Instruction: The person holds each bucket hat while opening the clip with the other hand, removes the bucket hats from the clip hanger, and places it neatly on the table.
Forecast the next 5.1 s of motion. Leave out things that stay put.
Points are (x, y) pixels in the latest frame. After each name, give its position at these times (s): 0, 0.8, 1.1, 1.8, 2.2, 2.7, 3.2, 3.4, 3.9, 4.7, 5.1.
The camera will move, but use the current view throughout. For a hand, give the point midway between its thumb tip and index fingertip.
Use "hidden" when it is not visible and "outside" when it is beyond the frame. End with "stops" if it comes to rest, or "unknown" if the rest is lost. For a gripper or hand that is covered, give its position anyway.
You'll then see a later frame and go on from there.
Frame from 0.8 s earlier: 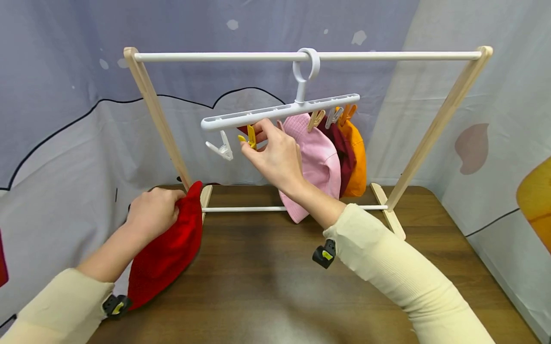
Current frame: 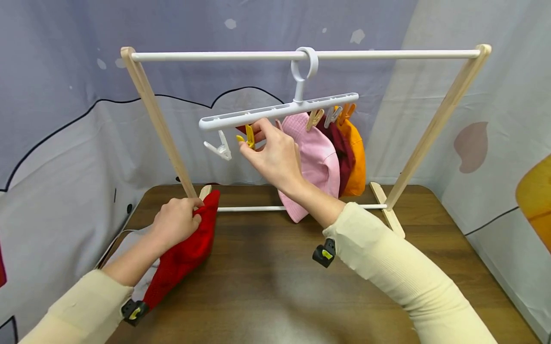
red bucket hat: (183, 253) (203, 263) (206, 266) (214, 275) (218, 275) (220, 274) (224, 274) (224, 274) (221, 271) stops
left hand: (201, 209) (216, 220) (225, 225) (240, 240) (244, 244) (248, 246) (253, 256) (251, 264) (245, 264) (245, 259) (245, 259)

